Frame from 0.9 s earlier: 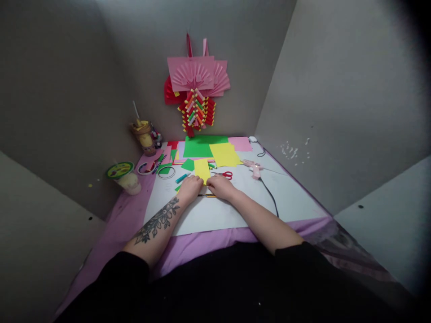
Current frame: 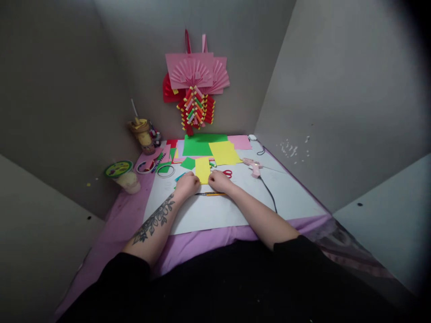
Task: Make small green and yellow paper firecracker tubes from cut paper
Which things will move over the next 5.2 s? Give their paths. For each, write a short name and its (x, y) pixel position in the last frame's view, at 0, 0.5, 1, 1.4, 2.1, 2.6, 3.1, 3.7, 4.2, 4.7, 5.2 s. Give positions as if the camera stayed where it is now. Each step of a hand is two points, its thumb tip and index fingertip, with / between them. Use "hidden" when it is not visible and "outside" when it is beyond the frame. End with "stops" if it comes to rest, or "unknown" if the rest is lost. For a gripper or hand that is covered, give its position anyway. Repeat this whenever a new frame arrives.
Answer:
left hand: (197, 181)/(198, 184) (196, 181)/(196, 185) (195, 182)/(195, 184) (196, 182)/(195, 184) (196, 182)/(201, 181) (201, 186)/(202, 186) (194, 186)/(198, 187) (194, 186)/(198, 187) (193, 186)/(198, 187) (206, 188)/(207, 188) (196, 186)/(195, 191)
right hand: (210, 180)/(210, 184) (213, 181)/(212, 183) (212, 181)/(211, 183) (212, 182)/(211, 182) (206, 184)/(204, 185) (217, 185)/(213, 188) (209, 184)/(203, 184) (210, 189)/(205, 189) (215, 187)/(214, 186) (215, 186)/(214, 186) (212, 183)/(210, 182)

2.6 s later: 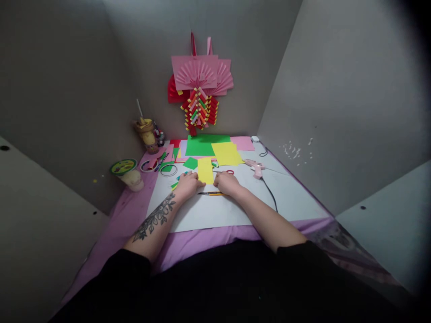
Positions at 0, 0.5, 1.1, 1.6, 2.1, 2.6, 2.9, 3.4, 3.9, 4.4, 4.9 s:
yellow pencil with dark tip: (213, 194) (213, 194) (213, 194) (213, 194) (213, 194) (213, 194) (210, 189) (224, 176) (232, 180) stops
left hand: (202, 185)/(203, 185) (196, 185)/(200, 185) (196, 184)/(200, 186) (195, 184)/(199, 186) (208, 186)/(209, 187) (198, 185)/(196, 189) (196, 184)/(197, 187) (195, 180)/(201, 176) (210, 193)/(211, 184) stops
right hand: (219, 185)/(215, 187) (211, 183)/(205, 183) (211, 188)/(207, 188) (217, 186)/(216, 185) (216, 185)/(215, 185) (214, 182)/(212, 181) (213, 194)/(211, 192) (223, 177)/(219, 175) (223, 180)/(219, 179) stops

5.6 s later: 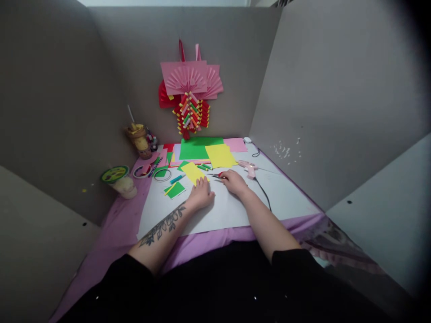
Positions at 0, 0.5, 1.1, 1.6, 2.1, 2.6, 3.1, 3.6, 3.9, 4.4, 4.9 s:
yellow pencil with dark tip: (227, 181) (226, 180) (225, 181) (224, 181) (223, 181) (227, 180) (222, 181) (222, 181) (222, 182) (219, 184) (216, 184)
right hand: (223, 180)/(219, 178) (219, 179)/(216, 178) (217, 181)/(214, 181) (218, 181)/(214, 181) (217, 182)/(213, 182) (219, 179)/(216, 179) (214, 182)/(211, 182) (214, 182)/(211, 183) (214, 183)/(211, 183) (210, 185)/(207, 186) (209, 186)/(205, 187)

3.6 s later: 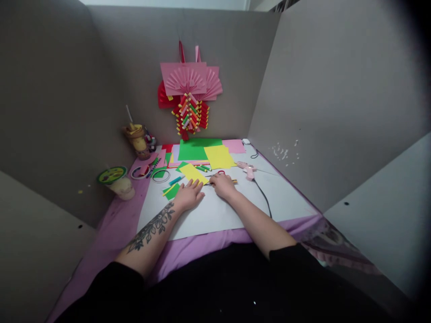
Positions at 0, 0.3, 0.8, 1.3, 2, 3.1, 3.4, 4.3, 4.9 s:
yellow pencil with dark tip: (222, 182) (221, 183) (218, 185) (215, 185) (243, 184) stops
green paper rectangle with taped edges: (172, 193) (172, 193) (172, 193) (172, 193) (174, 190) (179, 186) (203, 187) (205, 186) (209, 179)
narrow yellow and green paper scrap: (168, 190) (168, 190) (168, 190) (168, 190) hidden (154, 157) (152, 165) hidden hidden
left hand: (203, 193)/(203, 183) (203, 193)/(203, 183) (205, 194)/(203, 183) (205, 194)/(204, 183) (173, 179)/(172, 181) (178, 187)/(174, 187) (183, 178)/(182, 180) (164, 161)/(160, 163) (201, 177)/(200, 180)
right hand: (213, 183)/(210, 183) (213, 184)/(210, 184) (209, 186)/(206, 187) (208, 187)/(204, 187) (232, 177)/(230, 173) (208, 188)/(204, 183) (206, 186)/(203, 180) (208, 185)/(204, 178) (211, 178)/(211, 170)

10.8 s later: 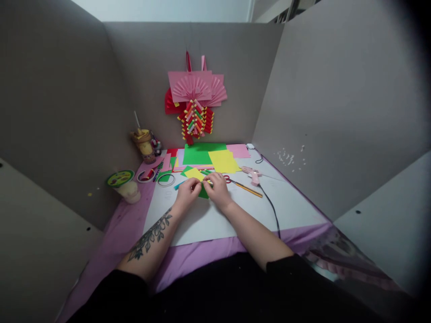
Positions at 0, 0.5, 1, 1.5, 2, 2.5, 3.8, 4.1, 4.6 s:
small yellow paper rectangle: (195, 176) (195, 176) (195, 176) (195, 176) (195, 176) (195, 176) (195, 176) (195, 176) (205, 183)
green paper rectangle with taped edges: (203, 192) (203, 195) (202, 194) (203, 193) (199, 183) (193, 178) stops
white tape backing strip: hidden hidden hidden hidden (225, 174) (219, 178) (218, 188) (218, 178) hidden
left hand: (199, 184)/(200, 187) (199, 185)/(200, 186) (199, 186)/(201, 187) (200, 186)/(201, 187) (189, 177)/(189, 180) (185, 177)/(183, 181) stops
right hand: (205, 181)/(203, 183) (202, 184)/(201, 184) (203, 183)/(201, 185) (205, 182)/(203, 185) (228, 169)/(227, 172) (223, 175)/(228, 180) (223, 190)/(221, 191) (223, 179)/(221, 176) (211, 188)/(210, 183)

